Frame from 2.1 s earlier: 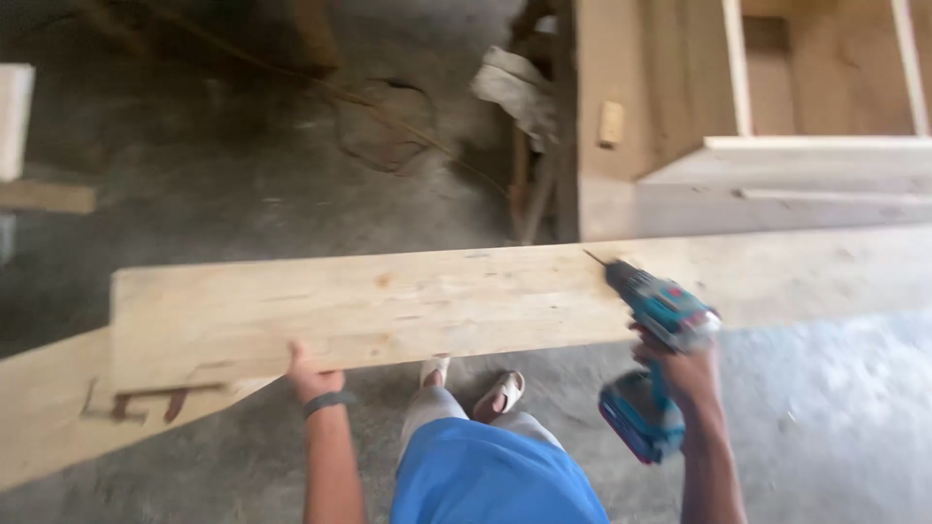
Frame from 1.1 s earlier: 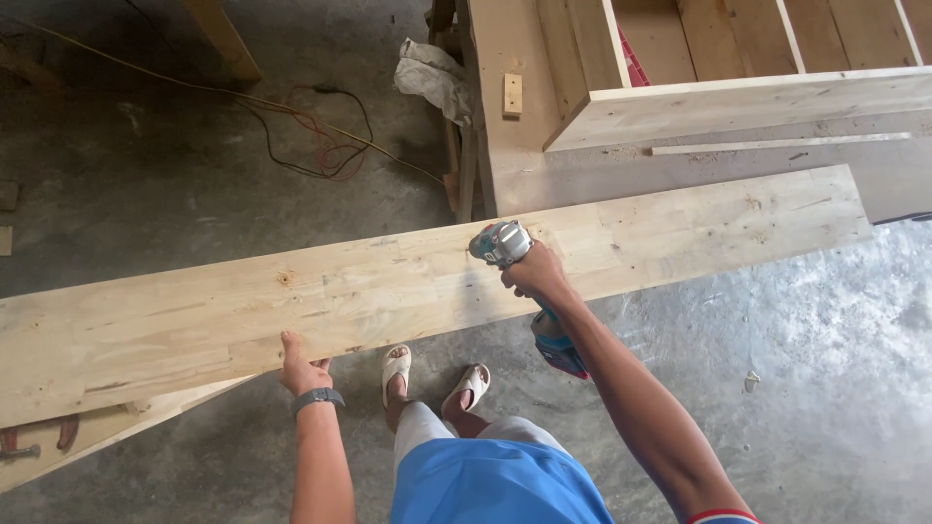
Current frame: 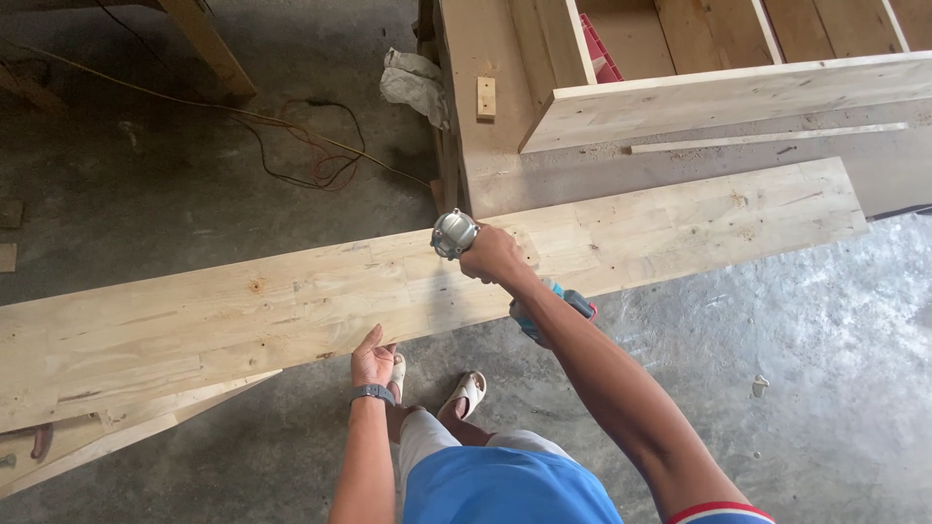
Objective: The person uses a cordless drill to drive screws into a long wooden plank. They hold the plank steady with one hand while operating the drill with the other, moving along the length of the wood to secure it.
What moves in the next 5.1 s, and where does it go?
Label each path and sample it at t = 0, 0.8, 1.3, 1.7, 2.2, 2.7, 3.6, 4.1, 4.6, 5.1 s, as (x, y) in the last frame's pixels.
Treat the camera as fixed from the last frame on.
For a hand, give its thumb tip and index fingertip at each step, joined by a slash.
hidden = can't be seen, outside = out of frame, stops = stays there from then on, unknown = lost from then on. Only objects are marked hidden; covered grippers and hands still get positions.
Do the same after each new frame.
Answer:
teal cordless drill: (469, 245) (466, 238) (468, 241) (466, 244) (465, 246) (467, 245) (507, 277) (506, 307) (502, 307) (489, 307)
left hand: (381, 324)/(372, 317) (383, 328)/(372, 317) (383, 329)/(373, 318) (384, 330)/(373, 319) (385, 327)/(376, 321) (396, 316)/(389, 331) (391, 311)/(385, 330) (394, 309)/(397, 326) stops
right hand: (471, 269)/(464, 249) (476, 263)/(468, 251) (477, 260)/(465, 244) (473, 259)/(462, 237) (470, 256)/(462, 232) (476, 265)/(467, 249) (509, 302)/(505, 295) (506, 334)/(500, 322) (501, 335)/(497, 323) (488, 335)/(492, 316)

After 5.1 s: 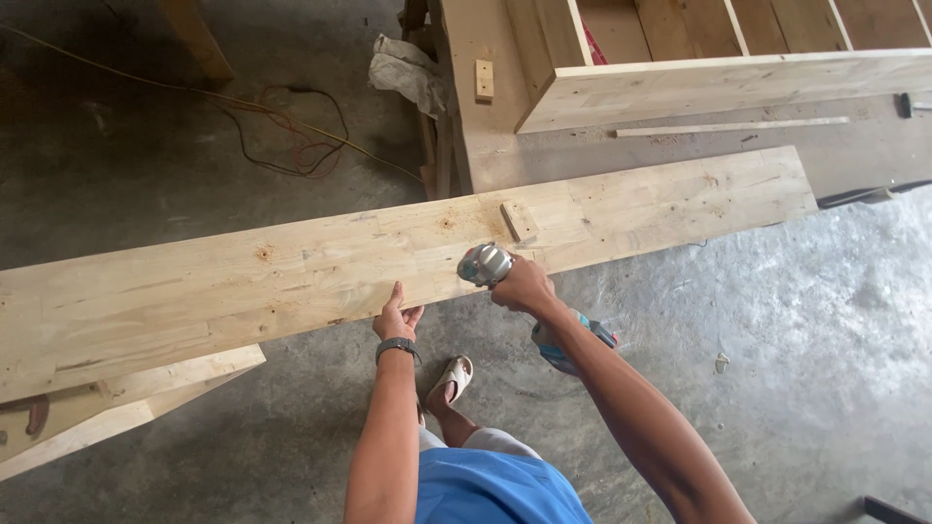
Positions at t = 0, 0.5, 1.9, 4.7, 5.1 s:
teal cordless drill: (497, 272) (490, 268) (487, 271) (806, 437) (901, 378)
long wooden plank: (412, 256) (411, 258) (416, 253) (591, 191) (591, 191)
left hand: (399, 282)/(398, 300) (401, 286)/(397, 303) (394, 285)/(393, 303) (609, 307)/(603, 310) (744, 244)/(721, 250)
right hand: (496, 298)/(498, 282) (488, 287)/(489, 269) (486, 282)/(476, 261) (780, 442)/(787, 447) unknown

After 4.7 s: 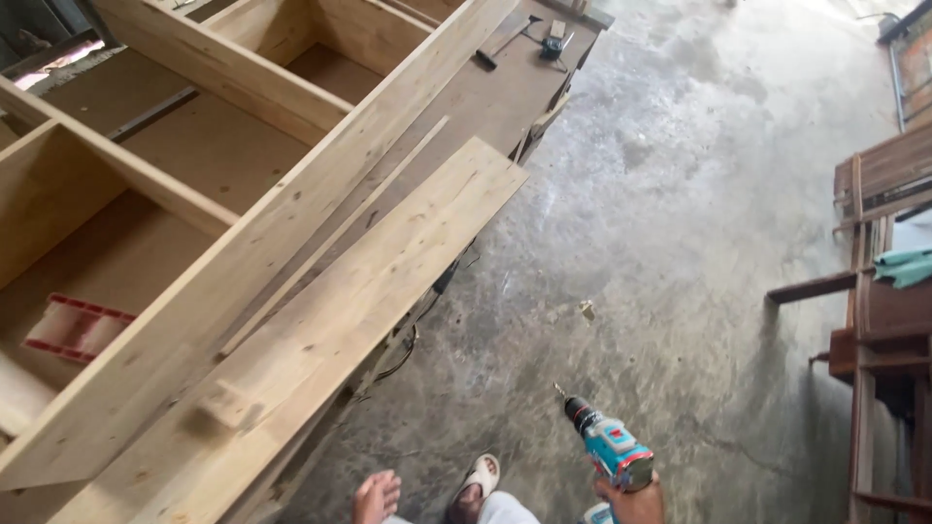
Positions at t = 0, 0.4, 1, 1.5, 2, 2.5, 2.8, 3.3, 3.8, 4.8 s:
teal cordless drill: (615, 451) (636, 312) (661, 154) (566, 105) (501, 183) (494, 189) (491, 200) stops
long wooden plank: (299, 354) (299, 354) (331, 355) (391, 347) (406, 332) (411, 329) (415, 325) (411, 333) stops
left hand: (390, 468)/(395, 467) (451, 293)/(449, 300) (472, 238)/(470, 245) (527, 249)/(519, 259) (567, 219)/(557, 231) (565, 219)/(559, 232) (574, 212)/(569, 233) (568, 222)/(566, 241) stops

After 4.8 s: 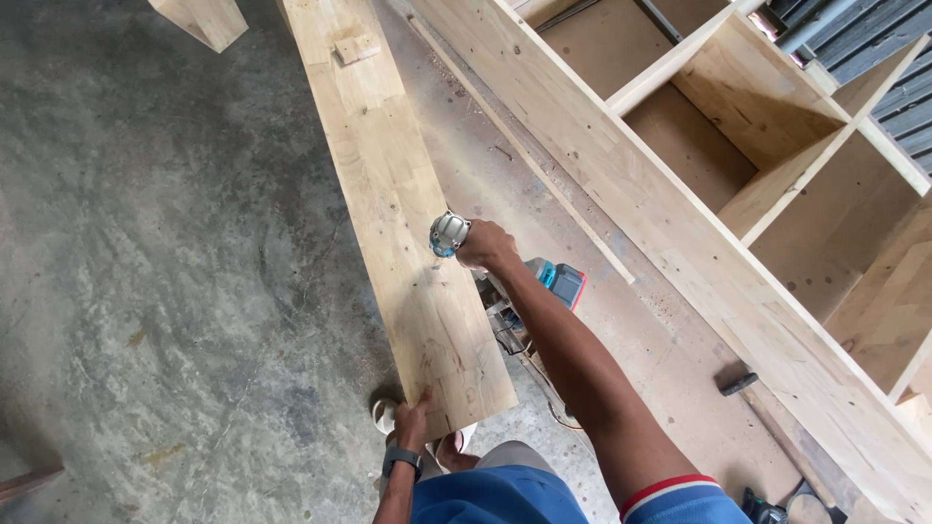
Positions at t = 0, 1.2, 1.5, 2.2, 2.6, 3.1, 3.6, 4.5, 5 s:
teal cordless drill: (460, 240) (454, 243) (456, 242) (411, 255) (411, 258) (396, 256) stops
right hand: (472, 255)/(462, 242) (463, 259)/(456, 246) (469, 263)/(458, 245) (423, 280)/(416, 270) (420, 284)/(416, 275) (408, 273)/(403, 264) (409, 269)/(402, 260) stops

